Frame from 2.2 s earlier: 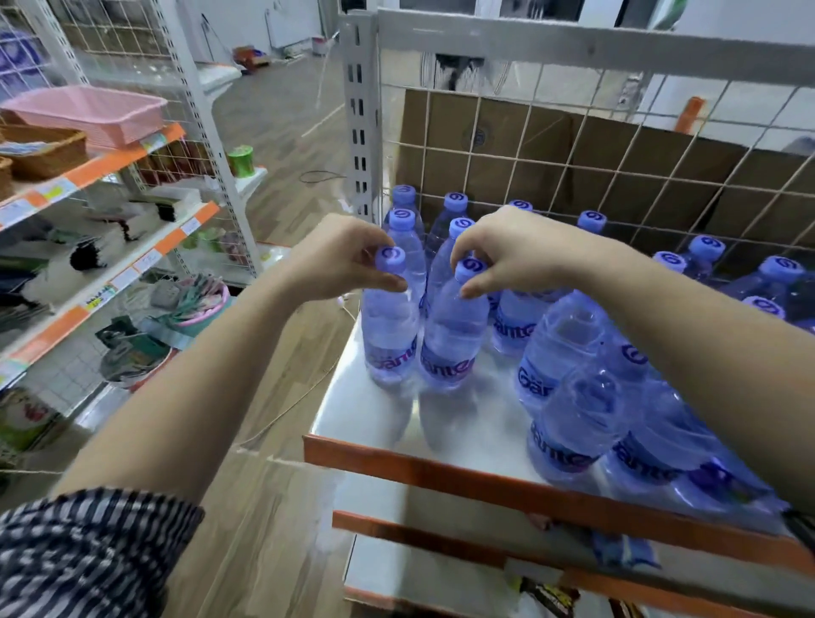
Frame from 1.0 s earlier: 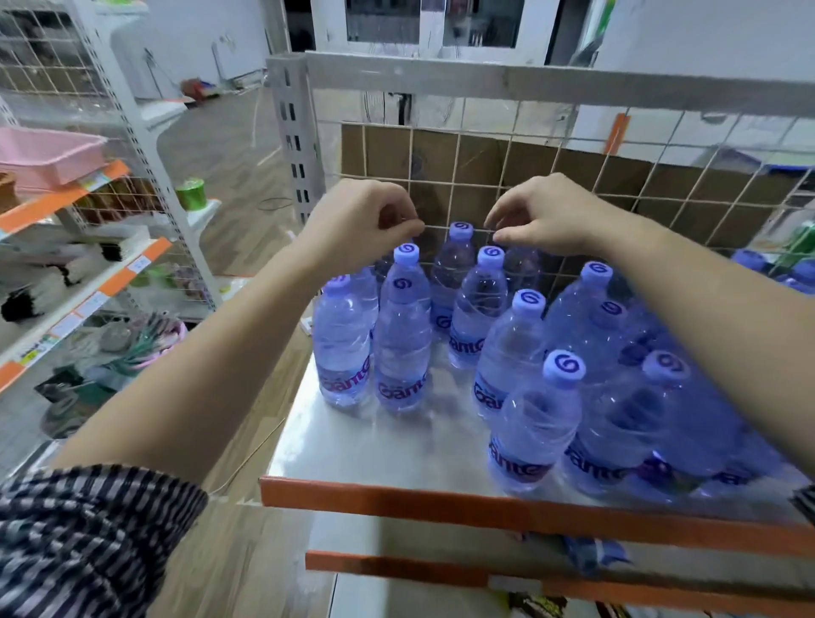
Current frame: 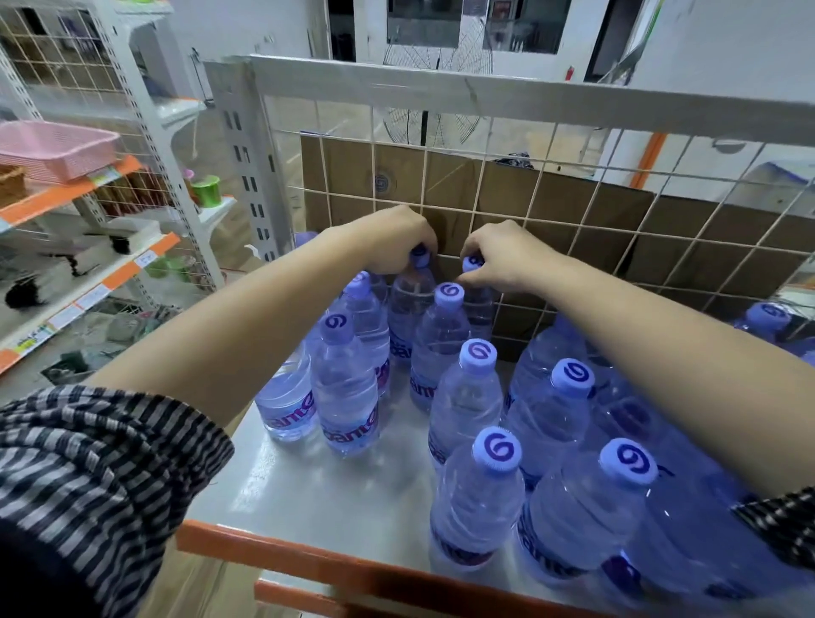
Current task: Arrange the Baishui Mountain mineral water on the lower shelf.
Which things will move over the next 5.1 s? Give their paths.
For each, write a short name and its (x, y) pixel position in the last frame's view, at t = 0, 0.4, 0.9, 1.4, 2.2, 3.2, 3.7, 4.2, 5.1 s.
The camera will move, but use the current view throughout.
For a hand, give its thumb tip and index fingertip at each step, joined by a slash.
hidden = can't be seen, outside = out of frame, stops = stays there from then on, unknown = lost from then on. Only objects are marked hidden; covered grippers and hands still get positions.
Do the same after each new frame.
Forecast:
blue-capped Ganten water bottle: (409, 303) (417, 264) stops
blue-capped Ganten water bottle: (476, 303) (470, 282) stops
blue-capped Ganten water bottle: (438, 342) (436, 350) (414, 351) (413, 357) (424, 305) stops
blue-capped Ganten water bottle: (545, 354) (538, 370) (474, 338) (480, 327) stops
blue-capped Ganten water bottle: (463, 401) (463, 401) (463, 401) (463, 401) (407, 396) (406, 401) (404, 411) stops
blue-capped Ganten water bottle: (550, 418) (550, 418) (550, 418) (550, 418) (465, 408) (467, 406) (483, 404) stops
blue-capped Ganten water bottle: hidden hidden hidden hidden (570, 392) (570, 392) (570, 392) (598, 344) (527, 327)
blue-capped Ganten water bottle: hidden hidden hidden hidden (680, 366) (680, 366) (680, 366) (691, 367) (587, 332)
left hand: (407, 274)/(420, 263) (462, 327)/(465, 292) (441, 311)/(403, 289) (454, 313)/(451, 284) (421, 370)/(396, 330) (428, 375)/(396, 338) (487, 297)/(476, 287) (615, 317)/(624, 288) (552, 298)/(520, 268)
right hand: (456, 278)/(468, 261) (535, 349)/(557, 333) (475, 331)/(466, 303) (492, 334)/(489, 295) (467, 392)/(456, 351) (459, 374)/(476, 349) (562, 298)/(563, 297) (670, 346)/(671, 326) (588, 307)/(576, 281)

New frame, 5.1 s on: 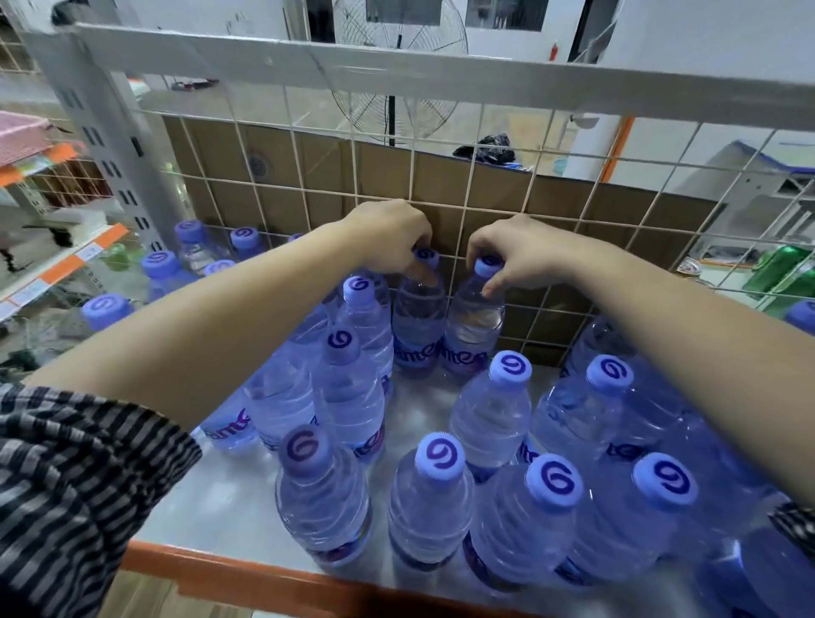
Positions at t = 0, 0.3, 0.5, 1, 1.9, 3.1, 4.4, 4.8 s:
blue-capped Ganten water bottle: (429, 502) (429, 502) (429, 502) (429, 502) (429, 502) (412, 431) (438, 442) (438, 442)
blue-capped Ganten water bottle: (520, 522) (520, 522) (520, 522) (520, 522) (520, 522) (490, 429) (498, 425) (498, 425)
blue-capped Ganten water bottle: (419, 315) (420, 315) (421, 318) (428, 266) stops
blue-capped Ganten water bottle: (474, 319) (476, 320) (482, 324) (484, 276) stops
blue-capped Ganten water bottle: (490, 413) (490, 413) (490, 413) (486, 420) (425, 364) hidden (456, 325) (456, 325)
blue-capped Ganten water bottle: (579, 413) (579, 413) (579, 413) (576, 418) (489, 369) (503, 331) stops
blue-capped Ganten water bottle: hidden hidden hidden hidden hidden (661, 364) (661, 364) (628, 347)
blue-capped Ganten water bottle: hidden hidden hidden hidden hidden (733, 361) (733, 361) (716, 358)
left hand: (441, 284)/(414, 254) (452, 278)/(411, 252) (449, 276)/(404, 248) (514, 403)/(510, 358) (441, 336)/(453, 299) (448, 407)/(389, 362) (590, 288)/(581, 276) (625, 316)/(639, 295)
right hand: (479, 293)/(469, 266) (497, 295)/(475, 275) (501, 300)/(474, 256) (563, 394)/(583, 374) (486, 338)/(487, 308) (502, 420)/(480, 376) (684, 299)/(659, 278) (706, 328)/(718, 318)

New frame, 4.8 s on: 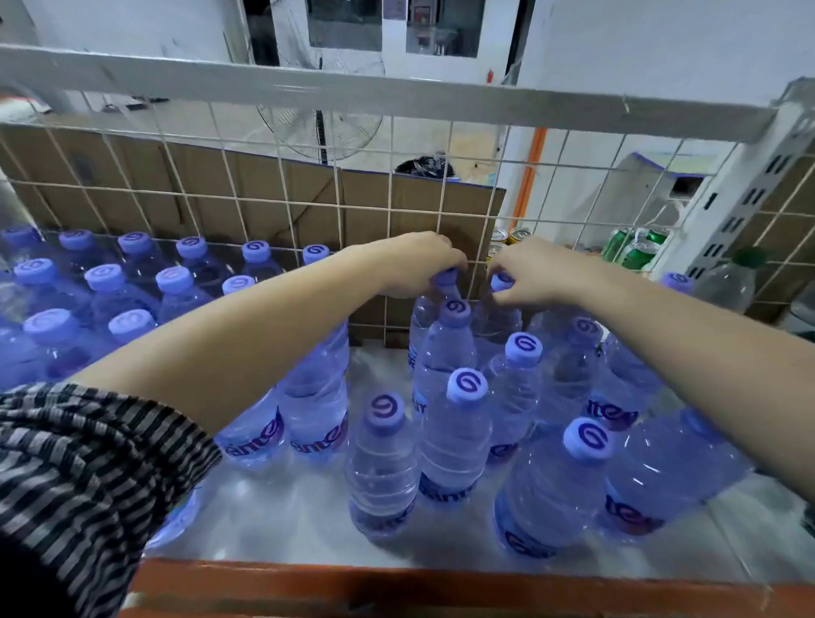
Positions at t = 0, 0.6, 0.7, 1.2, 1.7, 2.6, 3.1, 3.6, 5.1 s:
blue-capped Ganten water bottle: (383, 464) (383, 464) (383, 464) (383, 464) (383, 464) (383, 464) (383, 464) (383, 464) (377, 392)
blue-capped Ganten water bottle: (455, 437) (455, 437) (455, 437) (455, 437) (455, 437) (455, 437) (455, 437) (455, 437) (442, 395)
blue-capped Ganten water bottle: (430, 316) (367, 307) (367, 307) (366, 309) (365, 311) hidden hidden hidden (355, 268)
blue-capped Ganten water bottle: (497, 319) (418, 307) (415, 306) (424, 306) (414, 309) (413, 278) stops
blue-capped Ganten water bottle: (444, 350) (444, 350) (444, 350) (444, 350) (444, 350) (382, 348) (372, 344) (367, 350) (374, 296)
blue-capped Ganten water bottle: (512, 392) (512, 392) (512, 392) (512, 392) (512, 392) (462, 348) (434, 345) (435, 345) (446, 334)
left hand: (435, 291)/(450, 273) (362, 266)/(362, 260) (375, 277)/(365, 261) (382, 281)/(372, 257) (376, 274)/(366, 256) (401, 319)/(395, 292) (402, 316)/(370, 291) (393, 301)/(354, 298) (379, 374)/(394, 330)
right hand: (494, 295)/(507, 287) (424, 286)/(409, 264) (420, 287)/(406, 262) (409, 281)/(445, 269) (414, 280)/(419, 257) (460, 334)/(468, 308) (440, 318)/(425, 293) (451, 320)/(417, 289) (431, 374)/(435, 327)

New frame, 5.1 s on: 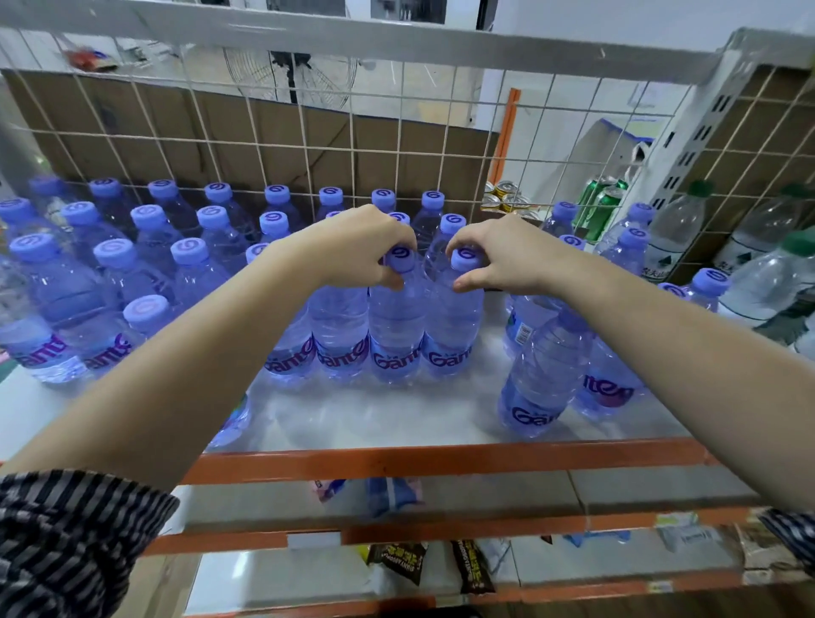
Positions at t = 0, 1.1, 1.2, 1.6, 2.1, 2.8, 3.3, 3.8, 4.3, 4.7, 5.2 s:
blue-capped Ganten water bottle: (396, 316) (393, 347) stops
blue-capped Ganten water bottle: (555, 227) (513, 260) (498, 248) (490, 247) (491, 246) (510, 250) (468, 208) stops
blue-capped Ganten water bottle: hidden (550, 248) (543, 250) (529, 249) (523, 251) (526, 252) (526, 222) stops
blue-capped Ganten water bottle: (545, 372) (545, 372) (545, 372) (545, 372) (545, 372) (545, 372) (545, 372) (549, 359) (509, 285) (510, 281) (515, 277)
blue-capped Ganten water bottle: hidden (615, 278) (615, 278) (615, 278) (615, 278) (615, 278) (615, 278) (616, 279) (577, 275) (595, 272) (617, 270)
left hand: (406, 286)/(415, 251) (500, 226)/(515, 214) (484, 214)/(502, 208) (495, 219)/(479, 203) (490, 216)/(479, 203) (496, 226)/(492, 219) (516, 234)/(506, 231) (577, 319)/(544, 297) (523, 247)/(483, 232) (525, 243)/(516, 221) (521, 244)/(508, 222)
right hand: (449, 283)/(448, 248) (549, 218)/(546, 194) (543, 219)/(540, 197) (523, 217)/(524, 199) (526, 223)/(502, 205) (519, 212)/(533, 200) (567, 232)/(557, 223) (605, 254)/(608, 239) (556, 246)/(544, 231) (555, 249)/(541, 235) (563, 251)/(542, 228)

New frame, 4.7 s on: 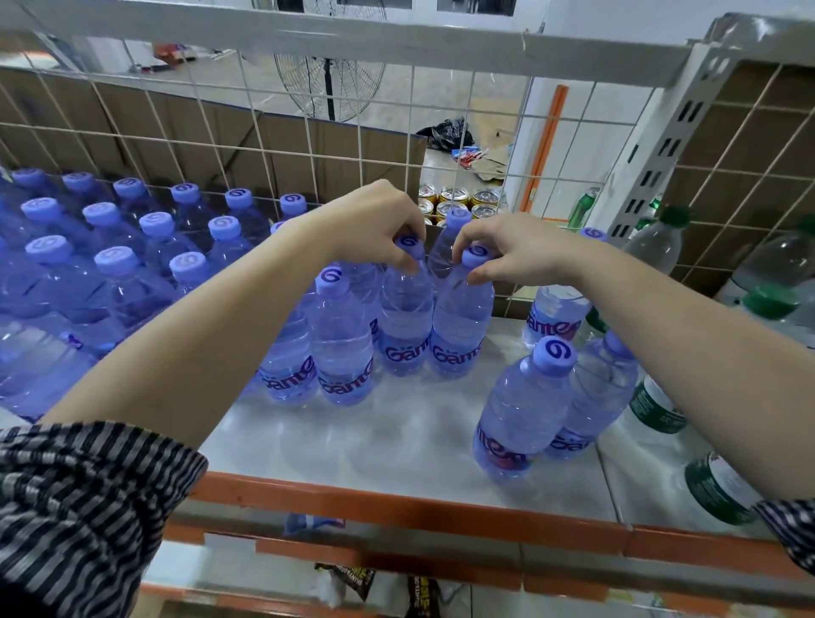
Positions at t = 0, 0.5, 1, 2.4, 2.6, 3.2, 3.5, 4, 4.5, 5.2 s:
blue-capped Ganten water bottle: (405, 308) (409, 304) (413, 259) stops
blue-capped Ganten water bottle: (461, 313) (465, 314) (474, 269) stops
blue-capped Ganten water bottle: (522, 408) (522, 408) (522, 408) (402, 350) (402, 347) stops
blue-capped Ganten water bottle: (593, 395) (593, 395) (593, 395) (488, 378) (488, 378) (484, 374) (466, 353) stops
blue-capped Ganten water bottle: (558, 310) (558, 310) (558, 310) (558, 310) (558, 310) (558, 310) (558, 310) (558, 310) (574, 304) (520, 293)
left hand: (426, 266)/(426, 240) (426, 266)/(419, 240) (556, 302)/(525, 330) (423, 300)/(399, 268) (436, 292)/(386, 268) (430, 303)/(384, 283) (406, 430)/(390, 428) (400, 432)/(388, 431) (453, 446)/(436, 445) (448, 440)/(428, 444)
right hand: (464, 276)/(453, 258) (473, 278)/(458, 249) (584, 317)/(582, 287) (459, 432)/(494, 381) (459, 430)/(492, 384) (448, 440)/(498, 391) (435, 420)/(481, 375) (431, 413)/(482, 377) (567, 297)/(611, 274) (488, 304)/(508, 272)

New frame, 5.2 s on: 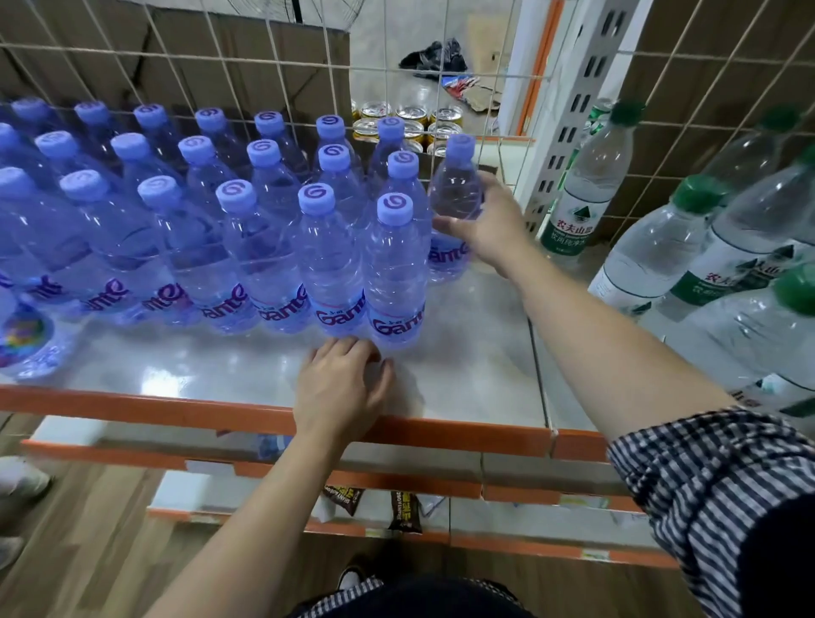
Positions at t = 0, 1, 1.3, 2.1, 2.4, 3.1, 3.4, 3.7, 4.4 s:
Ganten water bottle with rainbow label: (23, 334) (23, 334) (23, 334) (23, 334) outside (340, 325) (466, 286) (462, 244) (457, 237)
blue-capped Ganten water bottle: (453, 206) (448, 193) (443, 170) (443, 170) (443, 170) (443, 170) hidden hidden hidden
left hand: (386, 360)/(369, 366) (377, 361)/(365, 365) (374, 362)/(368, 355) outside outside (313, 269)/(282, 224) (525, 219)/(461, 181) (525, 190)/(485, 157) (491, 187)/(461, 166)
right hand: (428, 223)/(451, 188) (447, 214)/(466, 192) (459, 255)/(454, 251) (207, 389)/(214, 392) (206, 386)/(212, 392) (456, 390)/(461, 395) (495, 382)/(503, 387) (496, 377)/(493, 364) (492, 370)/(493, 360)

